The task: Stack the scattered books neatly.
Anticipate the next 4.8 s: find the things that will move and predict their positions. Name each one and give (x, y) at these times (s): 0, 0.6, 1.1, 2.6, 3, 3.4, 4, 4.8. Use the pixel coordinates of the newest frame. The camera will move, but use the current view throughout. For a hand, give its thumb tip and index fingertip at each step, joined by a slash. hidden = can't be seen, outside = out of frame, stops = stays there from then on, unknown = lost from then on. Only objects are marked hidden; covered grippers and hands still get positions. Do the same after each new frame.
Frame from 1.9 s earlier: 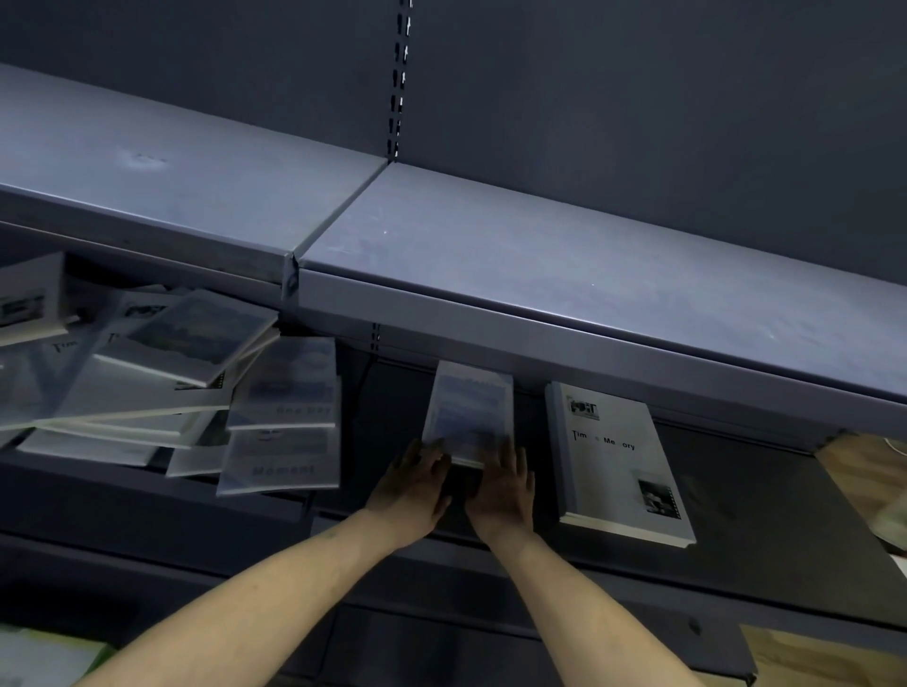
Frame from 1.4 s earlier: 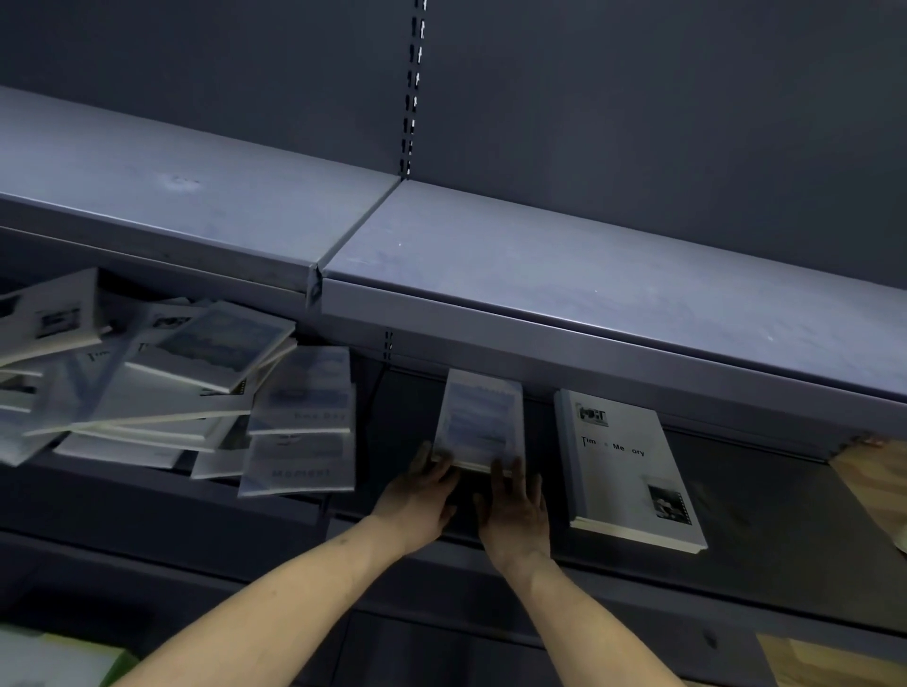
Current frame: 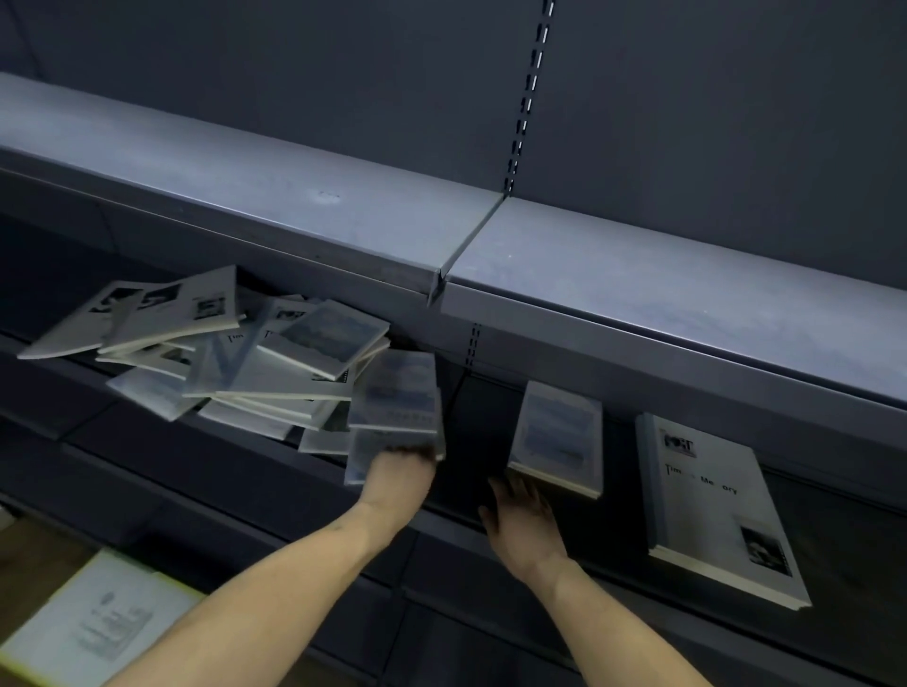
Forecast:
pair of small cloud-cover notebooks: (395, 411) (419, 442) (428, 451) (425, 455) (423, 456) (429, 455) (548, 447) (568, 456)
left hand: (409, 466)/(416, 471) (408, 457)/(401, 420) (413, 461)/(410, 455) (391, 522)/(399, 462) (399, 532)/(398, 467) (399, 506)/(403, 446) (504, 478)/(513, 426) (567, 519)/(550, 462)
right hand: (484, 500)/(491, 467) (453, 529)/(463, 467) (442, 525)/(489, 441) (428, 536)/(443, 480) (439, 542)/(444, 469) (442, 524)/(449, 460) (535, 500)/(558, 450) (553, 515)/(587, 478)

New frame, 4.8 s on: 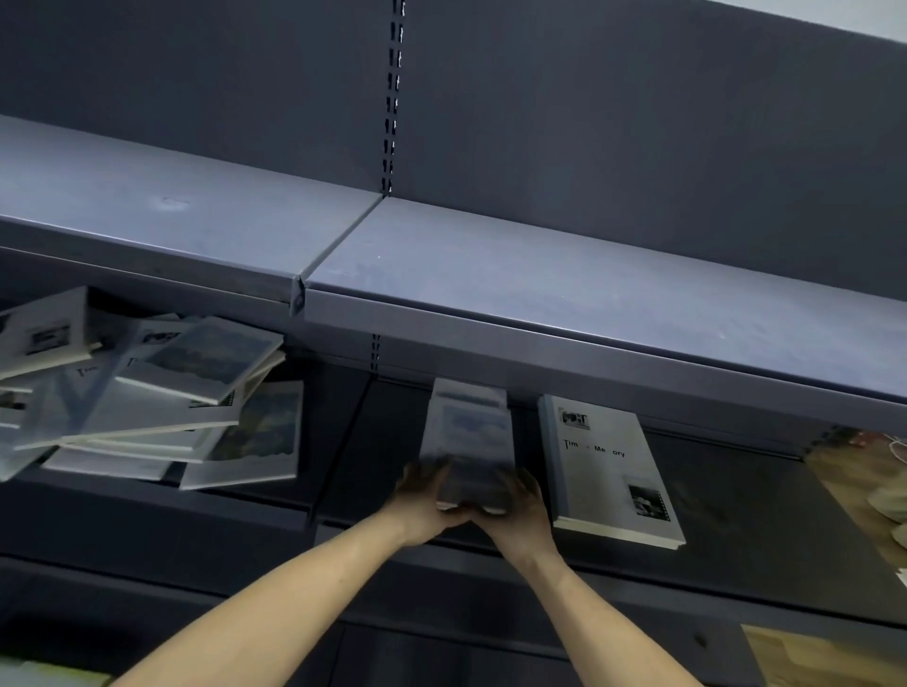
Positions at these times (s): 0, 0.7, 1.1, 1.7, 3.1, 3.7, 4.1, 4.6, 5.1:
pair of small cloud-cover notebooks: (469, 448) (470, 428) (467, 429) (469, 419) stops
small starry-sky notebook: (203, 358) (203, 358) (203, 358) (203, 358) (199, 360) (248, 424) (293, 430) (333, 455) (333, 441)
left hand: (475, 508)/(457, 456) (444, 459)/(449, 434) (429, 455)/(433, 445) (430, 440)/(433, 443) (177, 428)/(182, 383) (243, 507)/(254, 491) (266, 542)/(291, 506) (279, 526)/(255, 457) (256, 490)/(248, 479)
right hand: (462, 507)/(493, 465) (488, 467)/(493, 446) (481, 478)/(493, 445) (485, 466)/(492, 433) (247, 469)/(255, 421) (274, 441)/(293, 411) (313, 472)/(317, 439) (329, 500)/(361, 452) (343, 491)/(363, 429)

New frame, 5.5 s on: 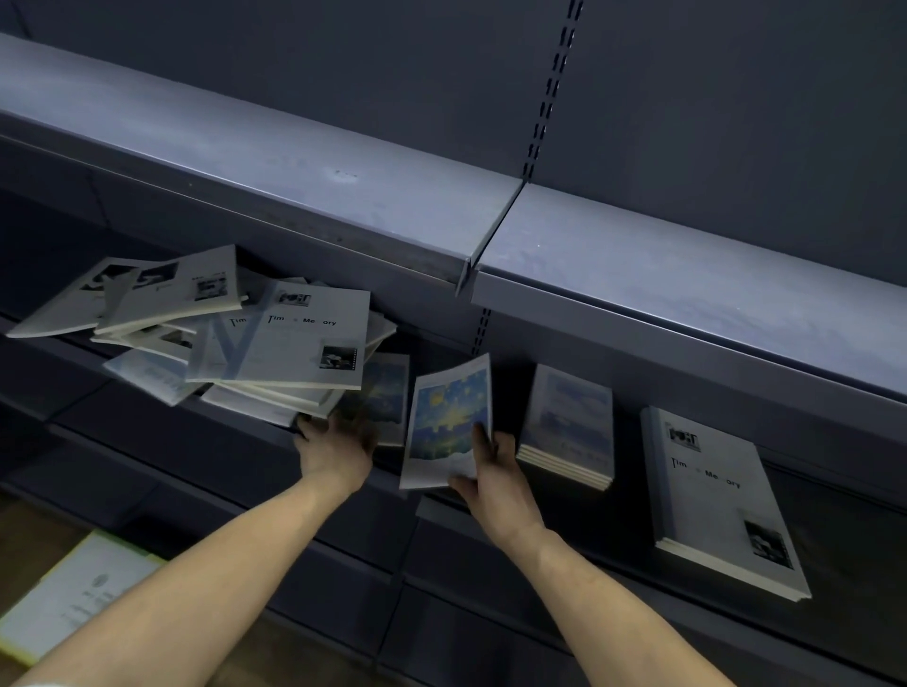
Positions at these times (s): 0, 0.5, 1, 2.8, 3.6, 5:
small starry-sky notebook: (448, 422) (471, 399) (472, 402) (461, 389) (433, 443) (434, 442)
small starry-sky notebook: (374, 401) (383, 392) (388, 390) (412, 440) (436, 450) (435, 449)
left hand: (367, 432)/(347, 409) (402, 437)/(385, 425) (397, 426)/(377, 398) (404, 519)/(408, 517) (405, 506)/(416, 445) (431, 500)/(412, 440)
right hand: (454, 472)/(480, 417) (469, 466)/(493, 412) (479, 472)/(495, 412) (463, 443)/(483, 383) (458, 496)/(461, 455) (450, 495)/(467, 458)

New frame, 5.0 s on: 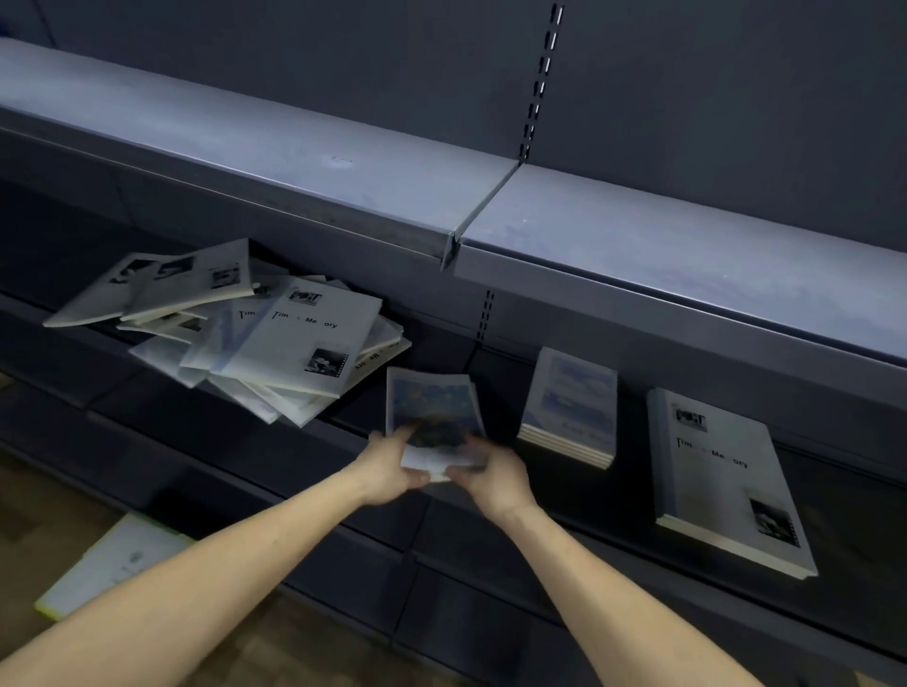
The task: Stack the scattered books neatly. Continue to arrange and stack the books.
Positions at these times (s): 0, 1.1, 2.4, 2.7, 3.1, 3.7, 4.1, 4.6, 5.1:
small starry-sky notebook: (434, 419) (572, 417) (575, 391) stops
left hand: (431, 475)/(414, 419) (542, 455)/(559, 416) (533, 416)/(553, 410) (544, 415)/(558, 421) (533, 417)/(559, 398) (557, 436)/(576, 398) (566, 472)/(568, 425) (559, 455)/(560, 414) (460, 464)/(459, 410)
right hand: (450, 471)/(468, 436) (587, 477)/(601, 445) (606, 443)/(605, 426) (606, 445)/(608, 422) (610, 444)/(611, 423) (589, 461)/(594, 417) (572, 473)/(582, 425) (573, 476)/(581, 435) (499, 486)/(498, 439)

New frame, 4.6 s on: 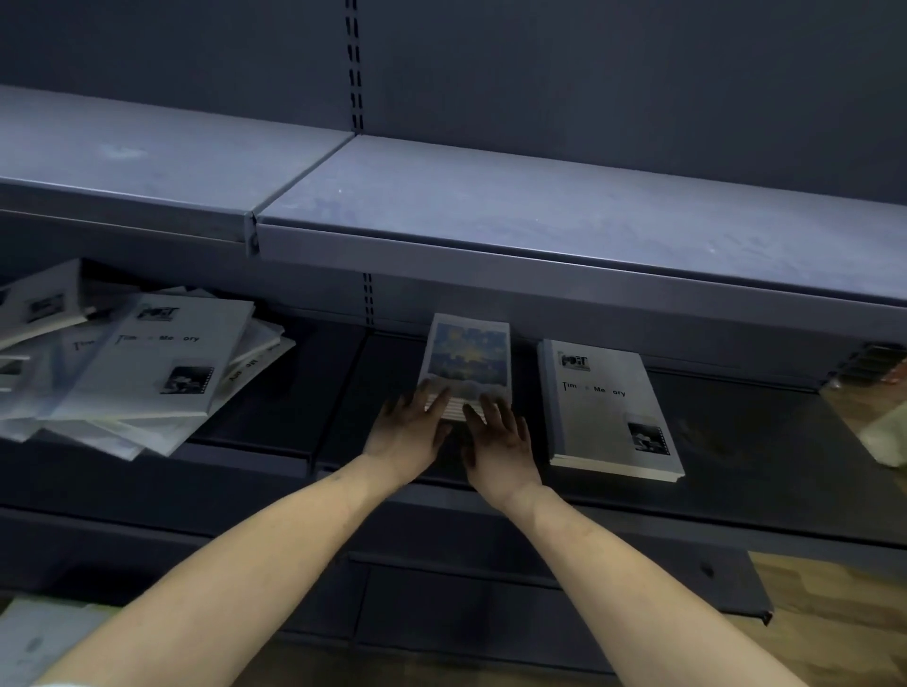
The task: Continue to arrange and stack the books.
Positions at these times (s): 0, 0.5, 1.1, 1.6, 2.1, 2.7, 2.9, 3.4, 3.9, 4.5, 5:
large white Time Memory notebook: (153, 356) (153, 356) (119, 355) (151, 351) (179, 335) (176, 344) (187, 348) (167, 361) (122, 401) (116, 385) (87, 304)
large white Time Memory notebook: (62, 361) (62, 361) (62, 361) (62, 361) (105, 356) (90, 374) (94, 384) (84, 384) (57, 432) (30, 386) hidden
left hand: (448, 422)/(445, 383) (348, 455)/(339, 400) (115, 443)/(119, 379) (109, 424)/(133, 386) (80, 407)/(97, 368) (100, 482)/(122, 458) (96, 469)/(126, 457) (84, 471)/(98, 441) (72, 515)/(79, 497) (5, 490)/(62, 397) outside/(41, 309)
right hand: (465, 439)/(468, 399) (391, 466)/(384, 421) (178, 448)/(190, 387) (181, 416)/(202, 367) (236, 391)/(215, 357) (227, 403)/(197, 369) (238, 405)/(206, 373) (220, 437)/(172, 405) (129, 487)/(131, 460) (164, 455)/(113, 430) (146, 358)/(91, 323)

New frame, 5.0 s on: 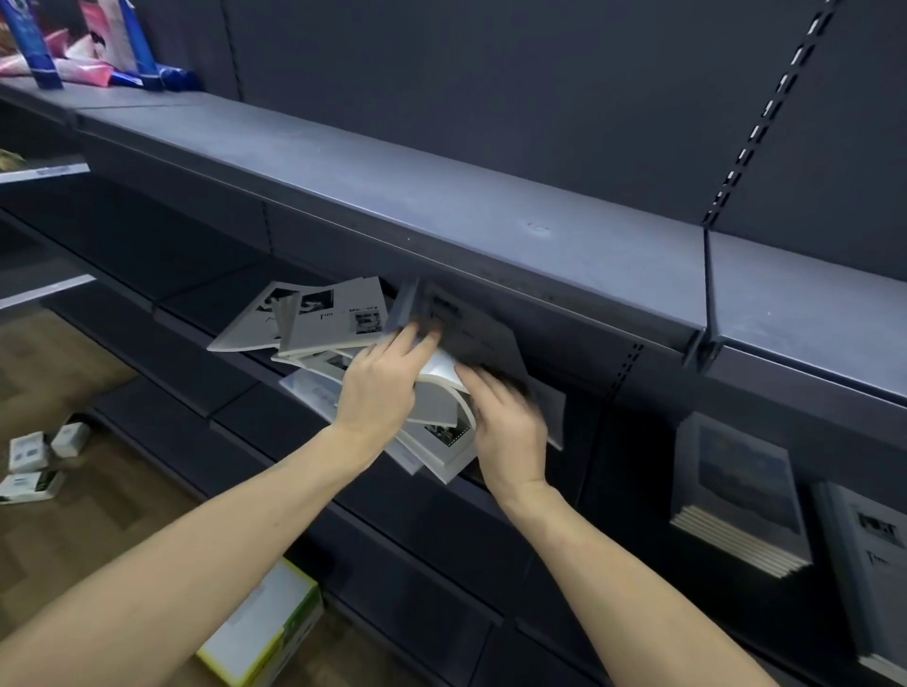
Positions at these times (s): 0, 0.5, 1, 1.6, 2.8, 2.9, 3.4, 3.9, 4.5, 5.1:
large white Time Memory notebook: (461, 347) (398, 415) (393, 429) (394, 421) (795, 628) (861, 673) outside outside outside outside
left hand: (387, 387)/(427, 343) (308, 494)/(351, 441) (357, 520)/(357, 424) (334, 498)/(353, 409) outside/(711, 577) outside/(765, 615) outside/(902, 678) outside outside outside
right hand: (485, 404)/(464, 366) (402, 491)/(416, 443) (395, 516)/(441, 436) (392, 498)/(445, 415) outside/(866, 673) outside outside outside outside outside

